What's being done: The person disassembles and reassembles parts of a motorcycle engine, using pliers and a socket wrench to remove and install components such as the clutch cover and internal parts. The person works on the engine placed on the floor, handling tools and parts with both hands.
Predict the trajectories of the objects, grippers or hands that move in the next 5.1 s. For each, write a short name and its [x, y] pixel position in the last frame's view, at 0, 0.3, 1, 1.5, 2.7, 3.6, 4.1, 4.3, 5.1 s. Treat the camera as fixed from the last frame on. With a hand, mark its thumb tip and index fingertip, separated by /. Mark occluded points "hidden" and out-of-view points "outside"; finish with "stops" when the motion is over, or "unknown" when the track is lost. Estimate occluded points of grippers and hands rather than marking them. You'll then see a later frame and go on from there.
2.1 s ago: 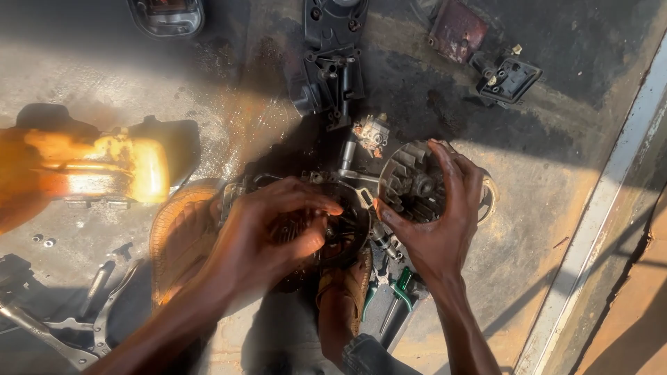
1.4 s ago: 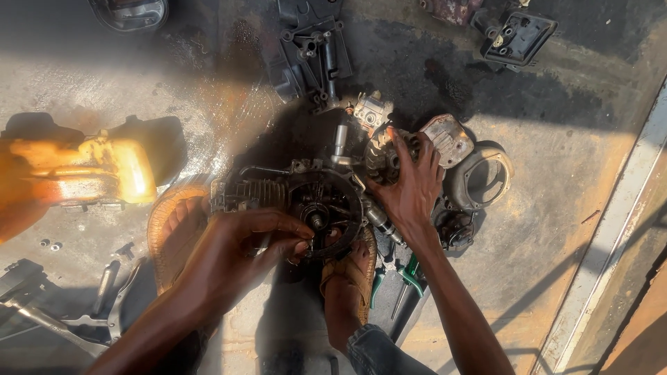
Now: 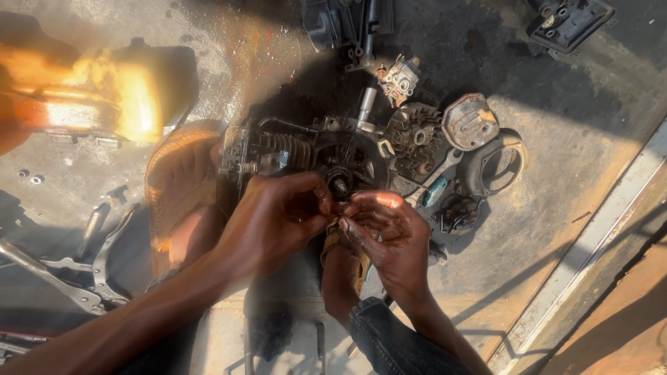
small engine block: [316, 167] [316, 167] [316, 167] [315, 162] [335, 138] [330, 135] [325, 134] stops
left hand: [324, 222]/[329, 217] [318, 223]/[322, 204] [297, 227]/[300, 184] [299, 217]/[336, 191] [338, 169]/[345, 147] [328, 173]/[341, 146] [321, 171]/[333, 143] [318, 174]/[332, 143] [314, 170]/[330, 142]
right hand: [348, 225]/[354, 202] [351, 215]/[359, 201] [340, 204]/[346, 203] [344, 218]/[353, 206] [341, 170]/[368, 156] [341, 174]/[353, 168] [337, 168]/[348, 162] [341, 170]/[350, 162] [329, 166]/[340, 153]

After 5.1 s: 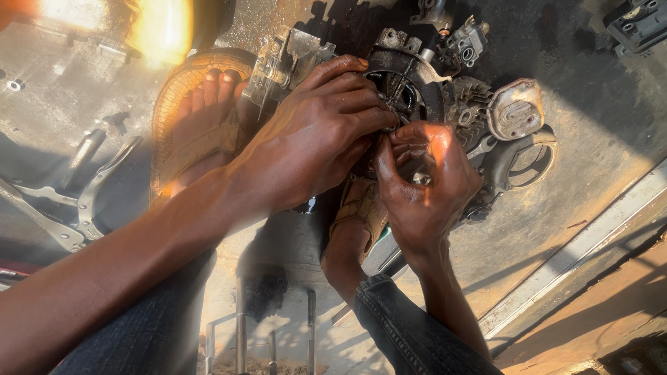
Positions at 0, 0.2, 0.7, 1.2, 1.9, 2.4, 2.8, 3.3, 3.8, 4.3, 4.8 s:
small engine block: [367, 104] [366, 102] [363, 96] [371, 101] [370, 105] [360, 105] [361, 106] [367, 104] [383, 106] [370, 113] [368, 115]
green-handled needle-nose pliers: hidden hidden hidden [406, 222] [406, 222] [406, 222] [404, 230] [443, 236] [366, 232] [366, 214] [376, 211]
left hand: [364, 146]/[393, 115] [363, 144]/[390, 115] [375, 147]/[390, 107] [380, 144]/[397, 118] [377, 146]/[388, 128] [346, 148]/[387, 131] [352, 146]/[389, 127] [345, 138]/[392, 108] [353, 112]/[405, 81] [319, 117]/[334, 38] [333, 158]/[313, 85]
right hand: [385, 144]/[402, 130] [389, 147]/[397, 133] [403, 146]/[416, 137] [505, 192]/[513, 187] [382, 247]/[409, 222] [383, 247]/[405, 221] [385, 243]/[402, 218] [429, 266]/[433, 220] [373, 271]/[359, 184] [368, 273]/[342, 202] [372, 258]/[349, 200]

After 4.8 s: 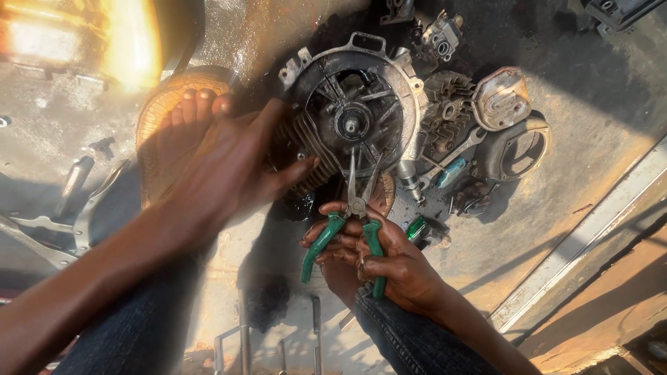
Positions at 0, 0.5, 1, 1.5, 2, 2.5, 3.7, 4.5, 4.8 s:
small engine block: [342, 120] [347, 133] [343, 135] [341, 135] [340, 135] [341, 135] [355, 145] [340, 135] [339, 133]
green-handled needle-nose pliers: [355, 214] [347, 209] [351, 205] [350, 204] [349, 204] [349, 203] [352, 242] [353, 203] [353, 197]
left hand: [310, 165]/[285, 96] [319, 181]/[298, 126] [310, 193]/[295, 143] [309, 196]/[291, 141] [309, 199]/[291, 141] [307, 201]/[286, 138] [276, 198]/[290, 135] [280, 209]/[280, 130] [281, 209]/[277, 132]
right hand: [354, 259]/[331, 204] [348, 255]/[328, 205] [362, 255]/[336, 203] [353, 244]/[329, 201] [347, 236]/[324, 216] [349, 238]/[336, 210] [354, 280]/[330, 254] [360, 241]/[319, 220] [356, 232]/[325, 218]

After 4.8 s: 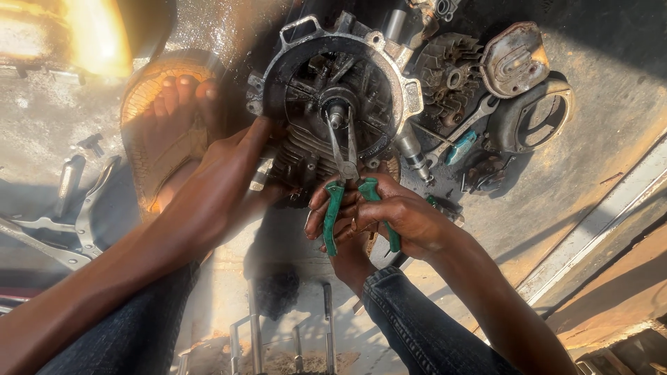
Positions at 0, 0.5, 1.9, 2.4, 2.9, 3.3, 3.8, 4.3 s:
small engine block: [331, 108] [326, 106] [334, 106] [374, 107] [353, 117] [332, 115] [316, 113] [320, 112]
green-handled needle-nose pliers: [350, 178] [349, 176] [375, 209] [423, 184] [388, 177] [374, 165] [371, 158] [370, 156]
left hand: [275, 196]/[263, 111] [282, 190]/[275, 131] [283, 189]/[283, 134] [339, 156]/[342, 114] [341, 144]/[341, 116] [339, 140]/[334, 110] [330, 142]/[329, 107] [332, 141]/[328, 107]
right hand: [355, 217]/[321, 203] [354, 217]/[328, 207] [371, 242]/[351, 221] [419, 225]/[441, 159] [374, 203]/[399, 160] [371, 196]/[386, 161] [363, 188]/[378, 153] [363, 184]/[371, 148]

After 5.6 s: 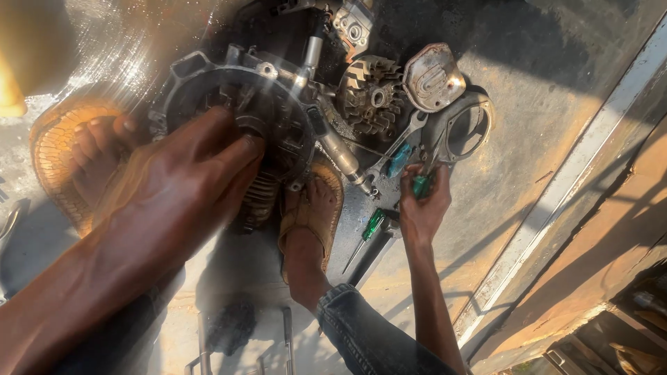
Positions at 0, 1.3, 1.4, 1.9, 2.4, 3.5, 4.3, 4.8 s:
small engine block: [245, 135] [219, 116] [219, 116] [219, 116] [219, 116] [245, 139] [237, 138] [236, 138]
green-handled needle-nose pliers: [425, 175] [493, 219] [471, 203] [439, 206] [377, 188] [308, 205] [296, 190] [314, 191]
green-handled screwdriver: [370, 229] [425, 209] [391, 197] [301, 237] [284, 201] [165, 83] [155, 106] [154, 105]
left hand: [255, 169]/[263, 155] [290, 253]/[347, 175] [286, 212]/[345, 152] [224, 247]/[282, 159] [216, 194]/[277, 156] [169, 107]/[163, 103] [203, 181]/[152, 90] [210, 175]/[144, 82]
right hand: [408, 171]/[414, 168] [397, 222]/[440, 203] [367, 201]/[413, 189] [377, 210]/[404, 199] [342, 219]/[361, 171] [300, 230]/[293, 231] [292, 213]/[300, 200] [309, 210]/[312, 195]

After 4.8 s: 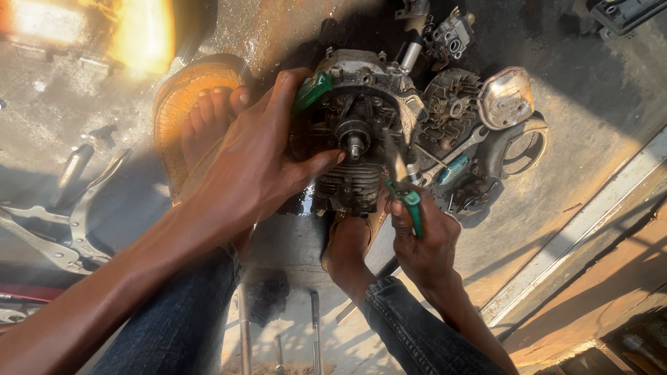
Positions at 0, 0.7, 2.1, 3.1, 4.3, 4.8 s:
left hand: [339, 160]/[302, 70] [338, 156]/[303, 68] [336, 152]/[298, 71] [339, 156]/[310, 79] [341, 158]/[307, 86] [343, 159]/[316, 89]
right hand: [399, 204]/[396, 191] [395, 205]/[394, 192] [409, 202]/[400, 204] [397, 203]/[388, 208] [403, 204]/[390, 203] [407, 208]/[391, 212]

